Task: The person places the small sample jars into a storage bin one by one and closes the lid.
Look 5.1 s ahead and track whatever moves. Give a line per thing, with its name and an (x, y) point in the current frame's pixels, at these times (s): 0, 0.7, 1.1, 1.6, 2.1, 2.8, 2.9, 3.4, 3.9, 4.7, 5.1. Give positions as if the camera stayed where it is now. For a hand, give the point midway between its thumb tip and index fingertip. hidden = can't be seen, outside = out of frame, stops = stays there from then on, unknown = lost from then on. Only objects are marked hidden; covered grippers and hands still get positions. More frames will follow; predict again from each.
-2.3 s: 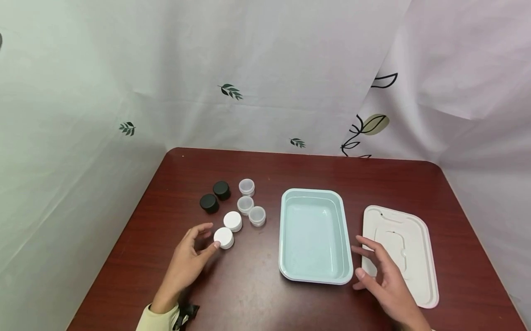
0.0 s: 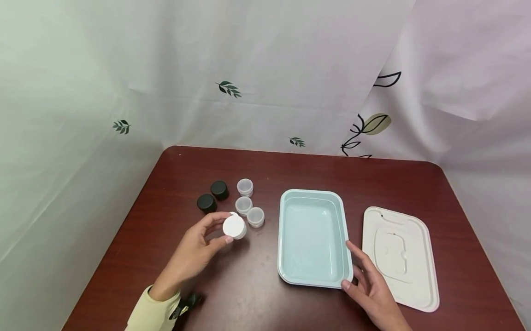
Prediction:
small jar with white lid: (235, 227) (291, 211) (313, 212) (327, 213) (326, 213) stops
left hand: (228, 230) (286, 214) (308, 211) (324, 212) (323, 213) (321, 213) (321, 212) (319, 209) (289, 202) (221, 207) (219, 217)

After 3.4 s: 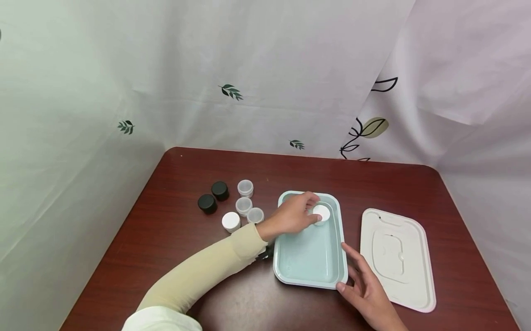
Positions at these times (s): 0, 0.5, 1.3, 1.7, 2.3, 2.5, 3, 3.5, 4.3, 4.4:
small jar with white lid: (231, 222) (231, 222) (231, 222) (231, 222) (232, 222) (230, 221) (230, 213) (263, 207) (313, 215) (315, 217)
left hand: (318, 209) (288, 202) (222, 207) (220, 216) (225, 222) (224, 221) (225, 214) (259, 208) (310, 216) (313, 218)

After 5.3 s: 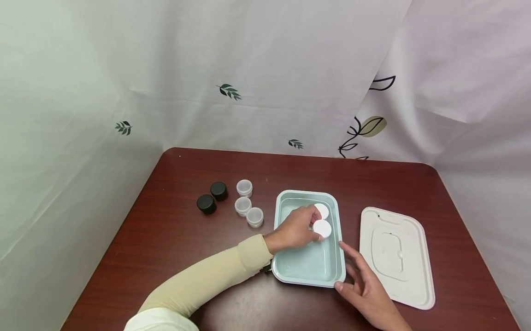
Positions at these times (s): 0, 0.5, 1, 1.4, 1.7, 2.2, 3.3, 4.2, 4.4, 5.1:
small jar with black lid: (207, 204) (207, 204) (207, 204) (207, 204) (207, 204) (207, 204) (207, 204) (205, 200) (205, 195) (258, 199)
left hand: (319, 233) (318, 234) (317, 226) (307, 225) (291, 216) (229, 194) (198, 201) (196, 198) (198, 194) (253, 199)

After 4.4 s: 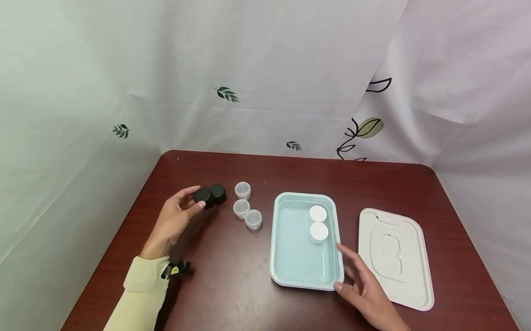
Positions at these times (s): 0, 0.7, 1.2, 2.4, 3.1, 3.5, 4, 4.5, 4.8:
small jar with black lid: (203, 198) (256, 201) (297, 228) (322, 252) stops
left hand: (196, 196) (251, 201) (295, 230) (320, 255) (318, 253) (304, 229) (254, 187) (211, 176) (208, 182)

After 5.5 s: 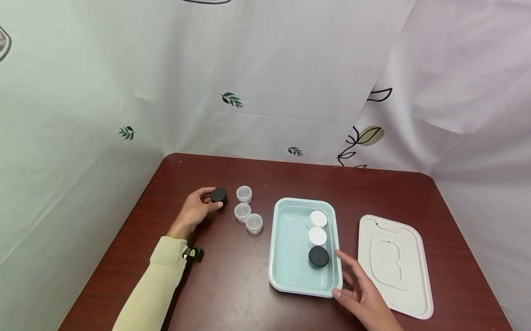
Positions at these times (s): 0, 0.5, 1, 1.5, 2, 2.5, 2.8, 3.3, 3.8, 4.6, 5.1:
small jar with black lid: (219, 197) (219, 190) (250, 195) (290, 227) (313, 258) (316, 272) stops
left hand: (213, 197) (213, 191) (245, 197) (288, 230) (311, 265) (314, 278) (313, 279) (316, 281) (315, 279) (292, 232) (253, 218)

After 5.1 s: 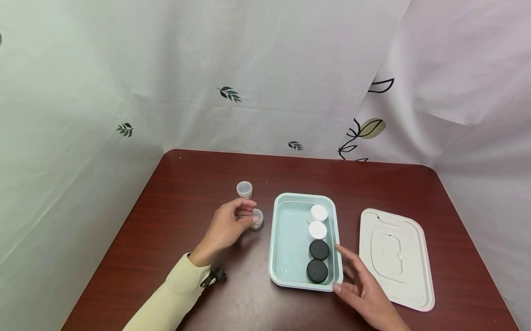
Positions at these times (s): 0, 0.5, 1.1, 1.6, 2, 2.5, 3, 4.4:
small clear plastic jar: (257, 219) (257, 219) (256, 218) (257, 219) (256, 217) (262, 205) (287, 202) (304, 213)
left hand: (253, 214) (247, 222) (249, 220) (251, 221) (250, 220) (256, 208) (282, 204) (294, 214)

